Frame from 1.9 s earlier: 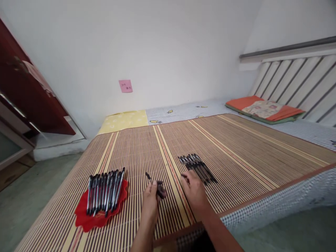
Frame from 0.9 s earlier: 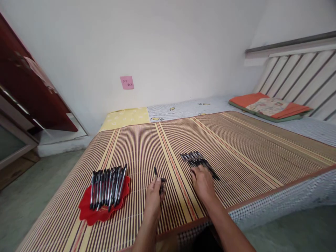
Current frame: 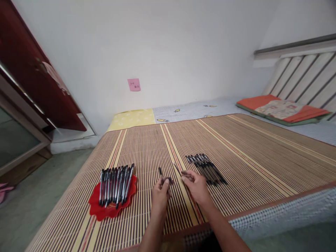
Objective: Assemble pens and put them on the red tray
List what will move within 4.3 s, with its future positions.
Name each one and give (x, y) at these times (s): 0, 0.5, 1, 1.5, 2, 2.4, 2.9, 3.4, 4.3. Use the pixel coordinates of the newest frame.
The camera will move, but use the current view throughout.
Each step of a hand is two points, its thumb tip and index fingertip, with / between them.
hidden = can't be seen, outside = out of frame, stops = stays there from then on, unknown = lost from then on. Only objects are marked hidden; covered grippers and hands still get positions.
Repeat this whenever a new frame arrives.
clear pen barrel with black grip: (162, 178) (155, 177) (158, 178) (163, 181) (167, 181) (170, 184) stops
thin black ink refill: (181, 174) (163, 166) (167, 169) (173, 173) (177, 174) (185, 162) (186, 163) (187, 162) (186, 165)
left hand: (171, 178)/(170, 180) (165, 178)/(162, 180) (167, 178)/(164, 180) (172, 181)/(170, 184) (176, 184)/(172, 188) (171, 178)/(177, 179) (173, 180)/(178, 181) (173, 180)/(179, 181) (174, 181)/(178, 178)
right hand: (182, 176)/(180, 172) (164, 169)/(164, 167) (168, 159)/(166, 160) (175, 160)/(174, 163) (178, 163)/(177, 166) (194, 151)/(193, 152) (195, 151)/(193, 150) (196, 151)/(194, 149) (195, 152)/(192, 151)

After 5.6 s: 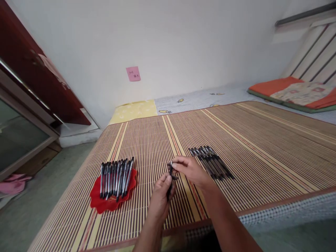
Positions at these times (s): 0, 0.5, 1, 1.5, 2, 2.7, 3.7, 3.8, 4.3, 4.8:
clear and black pen cap: hidden hidden hidden hidden hidden (191, 151) (191, 151) (191, 151) (187, 157) (181, 157)
left hand: (172, 175)/(172, 180) (174, 176)/(174, 180) (174, 176)/(174, 180) (174, 177)/(174, 179) (171, 175)/(175, 176) (178, 181)/(172, 181) (170, 175)/(166, 177) stops
right hand: (172, 165)/(171, 167) (173, 162)/(172, 162) (172, 163)/(173, 163) (173, 164)/(172, 162) (174, 162)/(172, 162) (174, 165)/(172, 164) (187, 160)/(186, 158) (188, 157)/(186, 155) (193, 156)/(189, 153) (177, 161)/(176, 157)

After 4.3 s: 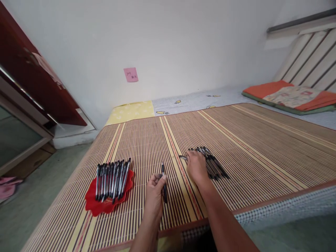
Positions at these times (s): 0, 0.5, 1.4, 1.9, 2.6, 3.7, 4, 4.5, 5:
clear pen barrel with black grip: (164, 183) (165, 183) (169, 182) (168, 185) (113, 185) hidden hidden hidden hidden
clear and black pen cap: (183, 157) (178, 158) (173, 161) (169, 165) (115, 171) hidden hidden hidden hidden
left hand: (166, 175)/(162, 178) (168, 176)/(164, 178) (172, 178)/(171, 179) (169, 178)/(170, 181) (118, 180)/(117, 182) (119, 164)/(115, 172) (161, 166)/(158, 174) (158, 170)/(155, 177) (173, 177)/(170, 172)
right hand: (189, 157)/(186, 154) (174, 162)/(173, 157) (172, 163)/(172, 161) (167, 170)/(169, 168) (170, 164)/(170, 165) (166, 173)/(166, 174) (176, 168)/(175, 168) (201, 166)/(201, 167) (172, 171)/(172, 171)

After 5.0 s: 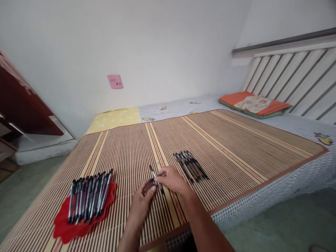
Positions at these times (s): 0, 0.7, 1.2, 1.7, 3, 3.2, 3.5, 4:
clear pen barrel with black grip: (156, 178) (144, 181) (141, 181) (139, 183) (143, 187) stops
thin black ink refill: hidden hidden (179, 169) (147, 177) (156, 172) (158, 173) (160, 175) (160, 180)
left hand: (157, 185)/(155, 180) (150, 187)/(151, 182) (147, 187)/(147, 183) (151, 184)/(148, 181) (151, 185)/(151, 184) (153, 186)/(152, 185) (153, 186)/(154, 185) (153, 188)/(155, 191)
right hand: (157, 179)/(157, 180) (185, 169)/(185, 170) (182, 170)/(181, 172) (146, 175)/(147, 176) (162, 163)/(162, 160) (161, 166)/(163, 163) (162, 168)/(162, 166) (164, 176)/(163, 170)

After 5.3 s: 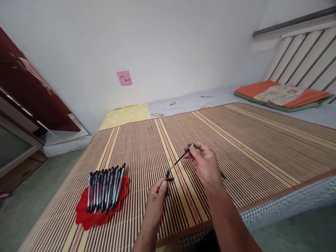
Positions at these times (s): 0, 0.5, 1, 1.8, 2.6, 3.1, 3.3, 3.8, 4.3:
clear pen barrel with black grip: (164, 184) (164, 184) (164, 183) (163, 184) (164, 188) (166, 190) (168, 194) (168, 189) (168, 188)
left hand: (166, 180)/(171, 178) (166, 181)/(171, 177) (167, 181)/(171, 178) (168, 181)/(171, 175) (165, 180)/(169, 185) (165, 184)/(166, 184) (168, 187)/(168, 193) (171, 186)/(168, 185) (171, 184)/(168, 182)
right hand: (189, 146)/(190, 146) (192, 145)/(193, 145) (193, 145)/(193, 144) (194, 144)/(194, 143) (165, 169)/(163, 169) (167, 170)/(165, 168) (169, 172)/(166, 170) (166, 169)/(164, 168) (167, 170)/(165, 168)

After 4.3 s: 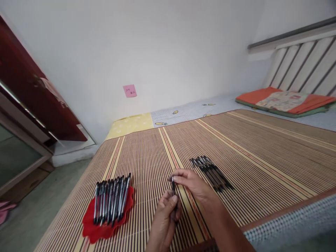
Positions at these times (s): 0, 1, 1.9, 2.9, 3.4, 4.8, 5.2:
clear pen barrel with black grip: (174, 199) (174, 204) (167, 200) (168, 201) (170, 200) (142, 199) (101, 207)
clear and black pen cap: (192, 162) (192, 162) (192, 162) (180, 165) (173, 175) (141, 181) (106, 191)
left hand: (177, 195)/(174, 193) (177, 195)/(171, 192) (169, 189)/(165, 188) (170, 190)/(168, 192) (172, 191)/(170, 191) (144, 194)/(140, 192) (109, 200)/(104, 200)
right hand: (173, 180)/(171, 178) (168, 181)/(171, 181) (186, 171)/(187, 170) (179, 167)/(180, 166) (172, 178)/(173, 174) (171, 175)/(171, 180) (170, 177)/(171, 180)

